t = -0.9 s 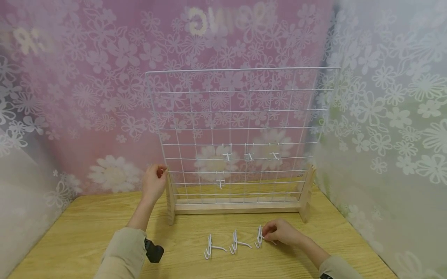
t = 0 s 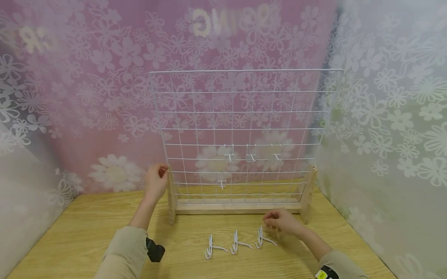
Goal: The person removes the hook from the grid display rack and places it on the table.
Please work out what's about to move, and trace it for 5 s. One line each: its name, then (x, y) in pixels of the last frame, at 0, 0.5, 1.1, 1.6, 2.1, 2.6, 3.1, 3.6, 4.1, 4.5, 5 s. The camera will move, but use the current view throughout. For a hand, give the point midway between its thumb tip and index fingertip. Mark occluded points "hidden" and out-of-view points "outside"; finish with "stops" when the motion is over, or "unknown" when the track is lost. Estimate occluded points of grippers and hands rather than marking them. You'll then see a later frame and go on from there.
right hand: (268, 219) (265, 209) (255, 197) (249, 190) (242, 187) (236, 183) (231, 182) (229, 183) (226, 182) stops

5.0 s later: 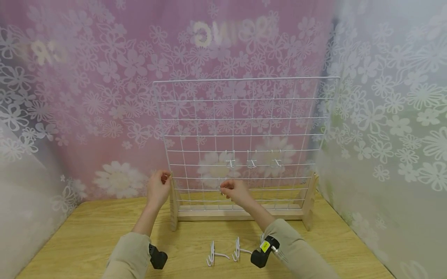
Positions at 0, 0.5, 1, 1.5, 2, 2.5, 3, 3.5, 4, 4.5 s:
white metal hook: (223, 188) (223, 187) (226, 186) (231, 190) (241, 197) (252, 204) (260, 209) (267, 214) (274, 220) (282, 228)
right hand: (225, 188) (226, 187) (229, 188) (236, 195) (247, 202) (259, 208) (267, 211) (275, 217) (282, 224) (289, 230)

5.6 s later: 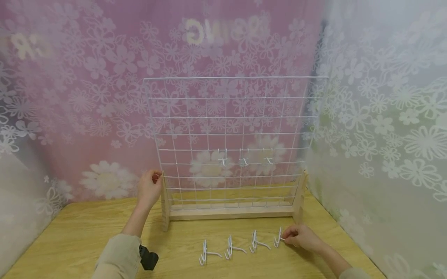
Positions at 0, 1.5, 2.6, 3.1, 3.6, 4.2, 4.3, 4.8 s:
right hand: (287, 239) (288, 202) (288, 175) (286, 164) (279, 158) (270, 157) stops

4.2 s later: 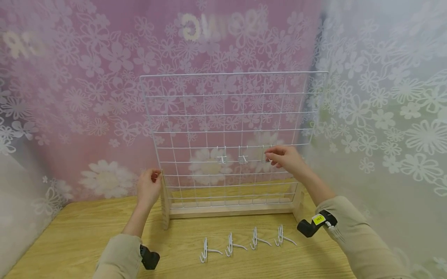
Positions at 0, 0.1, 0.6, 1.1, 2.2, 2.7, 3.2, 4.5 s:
white metal hook: (268, 156) (268, 156) (268, 157) (270, 155) (268, 170) (257, 189) (248, 207) (220, 253)
right hand: (270, 154) (269, 154) (270, 155) (271, 153) (272, 176) (262, 195) (253, 212) (229, 256)

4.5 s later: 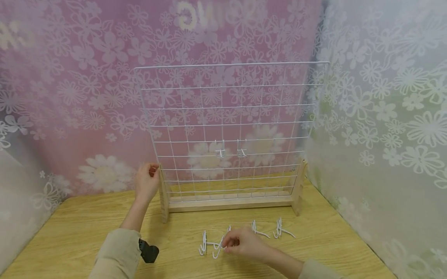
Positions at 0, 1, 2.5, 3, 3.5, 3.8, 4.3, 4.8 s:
white metal hook: (219, 247) (216, 260) stops
right hand: (228, 250) (224, 261) (241, 242) (247, 219) (250, 202) (252, 192) (257, 177) (257, 167)

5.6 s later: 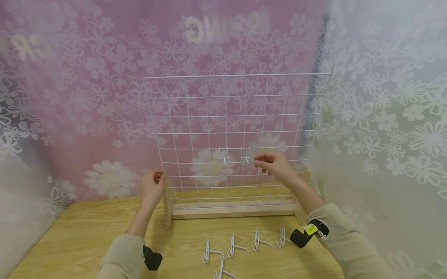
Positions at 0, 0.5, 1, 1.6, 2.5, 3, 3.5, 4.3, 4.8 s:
white metal hook: (246, 158) (246, 158) (245, 159) (243, 158) (247, 157) (248, 165) (249, 179) (247, 201) (245, 216)
right hand: (258, 161) (253, 157) (247, 156) (245, 158) (249, 159) (251, 169) (253, 183) (255, 206) (255, 220)

